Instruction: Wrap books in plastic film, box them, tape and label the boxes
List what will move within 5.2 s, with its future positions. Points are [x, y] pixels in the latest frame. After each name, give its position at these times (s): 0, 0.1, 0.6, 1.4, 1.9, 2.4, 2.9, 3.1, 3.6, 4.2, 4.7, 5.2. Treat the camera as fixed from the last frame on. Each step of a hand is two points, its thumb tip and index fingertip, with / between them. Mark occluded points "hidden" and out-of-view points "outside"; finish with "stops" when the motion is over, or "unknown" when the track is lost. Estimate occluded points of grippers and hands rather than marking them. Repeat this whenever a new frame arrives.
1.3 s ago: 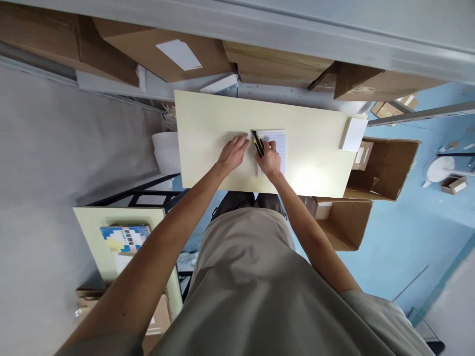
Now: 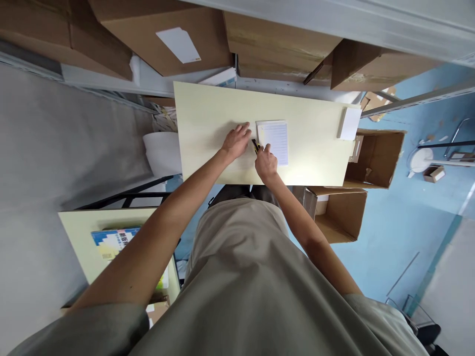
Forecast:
yellow and black utility knife: [257, 148] [257, 151] [285, 130] [403, 40] [323, 142] [308, 141] [317, 135] [380, 101] outside outside stops
white book wrapped in plastic film: [273, 142] [273, 142] [273, 142] [273, 142] [273, 142] [273, 142] [273, 142] [273, 142] [273, 142] [272, 144] [272, 145] [304, 115]
left hand: [250, 140]/[253, 134] [251, 142]/[253, 134] [253, 142]/[253, 132] [363, 68]/[374, 57] [307, 102]/[313, 100] [294, 150]/[296, 139] [307, 149]/[310, 137] [359, 121]/[369, 96] [324, 110]/[329, 106] [258, 156]/[259, 150] [267, 152]/[263, 151] [275, 130]/[268, 134]
right hand: [262, 156]/[260, 150] [263, 160]/[260, 154] [263, 180]/[259, 177] [422, 41]/[434, 13] [374, 80]/[360, 73] [305, 143]/[311, 146] [311, 147]/[316, 143] [360, 121]/[364, 113] outside [285, 148]/[286, 144] [271, 146]/[276, 145] [328, 130]/[310, 124]

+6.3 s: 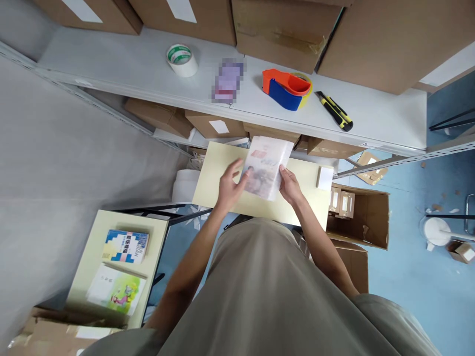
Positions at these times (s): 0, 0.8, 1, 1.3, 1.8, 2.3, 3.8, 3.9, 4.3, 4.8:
white book wrapped in plastic film: [266, 167] [262, 176] [260, 176] [260, 183] [247, 182] [220, 166] stops
brown cardboard box with white label: [67, 339] [67, 339] [67, 339] [67, 339] [67, 339] [67, 339] [67, 339] [67, 339] [67, 339] outside
left hand: [252, 172]/[248, 163] [265, 188]/[261, 178] [260, 186]/[258, 178] [250, 187]/[249, 181] [233, 187]/[234, 179] [210, 172]/[211, 165] [142, 272]/[146, 272] [136, 283]/[141, 285] [110, 352]/[121, 346] outside
right hand: [279, 165]/[269, 170] [269, 176]/[264, 184] [270, 179]/[262, 178] [273, 184]/[273, 180] [255, 183]/[259, 180] [230, 170]/[232, 164] [150, 239]/[162, 229] [146, 248]/[158, 238] [124, 322]/[129, 315] unknown

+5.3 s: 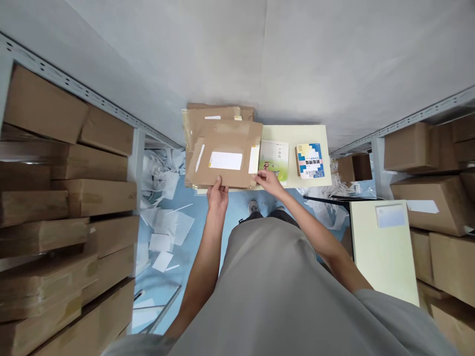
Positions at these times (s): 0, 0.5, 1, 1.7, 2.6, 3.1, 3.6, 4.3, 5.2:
brown cardboard box with white label: [225, 155] [321, 158] [404, 244] [430, 278] [435, 284] [432, 281] [441, 286] [437, 284] [403, 271]
left hand: [219, 175]/[215, 176] [285, 172]/[278, 166] [377, 218]/[370, 206] [416, 247]/[413, 240] [432, 261]/[420, 250] [422, 264]/[416, 251] [417, 266]/[422, 260] [423, 259]/[431, 257] [413, 257]/[396, 246]
right hand: [250, 174]/[257, 178] [368, 187]/[389, 180] [435, 289]/[425, 281] [446, 315]/[432, 306] [452, 316]/[431, 300] [448, 307]/[429, 298] [454, 318]/[437, 304] [448, 311]/[446, 302] [426, 295]/[403, 279]

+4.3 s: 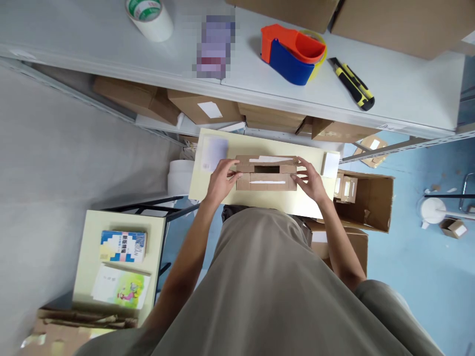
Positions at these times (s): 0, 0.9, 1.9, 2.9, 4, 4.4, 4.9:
orange and blue tape dispenser: [294, 55] [294, 55] [294, 55] [289, 52] [254, 179] [248, 185] [281, 175]
left hand: [240, 174]/[240, 163] [245, 172]/[245, 168] [246, 168]/[237, 164] [257, 118]/[262, 115] [235, 164]/[239, 167] [231, 170]/[232, 174] [218, 166]/[219, 173]
right hand: [292, 176]/[295, 159] [287, 172]/[284, 168] [285, 167]/[284, 165] [278, 62]/[285, 57] [251, 190]/[260, 183] [241, 192]/[254, 187] [263, 180]/[292, 181]

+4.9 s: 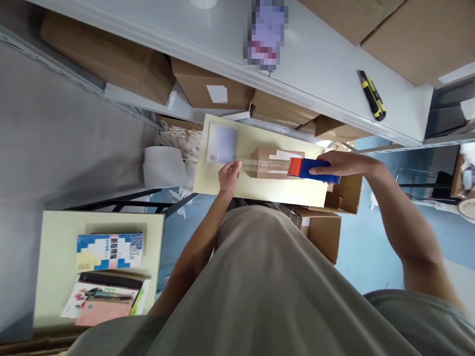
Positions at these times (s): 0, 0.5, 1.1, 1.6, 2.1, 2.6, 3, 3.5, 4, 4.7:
orange and blue tape dispenser: [313, 169] [316, 167] [313, 167] [309, 163] [318, 169] [324, 175] [314, 175] [318, 167] [322, 157] [317, 71]
left hand: [241, 158]/[239, 165] [248, 157]/[248, 164] [246, 163]/[245, 169] [263, 158]/[258, 161] [264, 160]/[260, 160] [263, 159]/[257, 160] [265, 160]/[261, 161] [262, 162]/[260, 162] [288, 151]/[284, 147] [284, 138]/[283, 127]
right hand: [307, 174]/[324, 175] [306, 170]/[324, 174] [302, 170]/[318, 172] [304, 166]/[317, 168] unknown

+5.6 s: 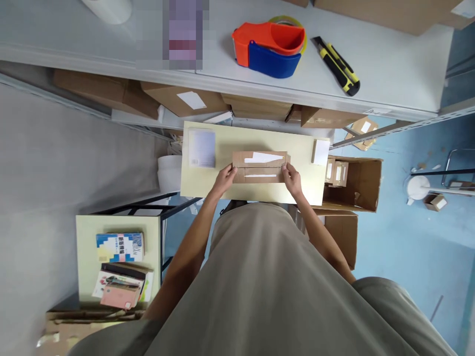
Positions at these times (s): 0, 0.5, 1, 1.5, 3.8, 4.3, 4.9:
white book wrapped in plastic film: [202, 148] [202, 148] [202, 148] [202, 148] [204, 151] [200, 146] [251, 148]
brown cardboard box with white label: [260, 167] [258, 153] stops
left hand: [238, 167]/[238, 169] [233, 175]/[234, 170] [231, 155]/[234, 150] [219, 154]/[227, 160] [201, 161]/[200, 157] [181, 152]/[193, 156] [232, 149]/[233, 147]

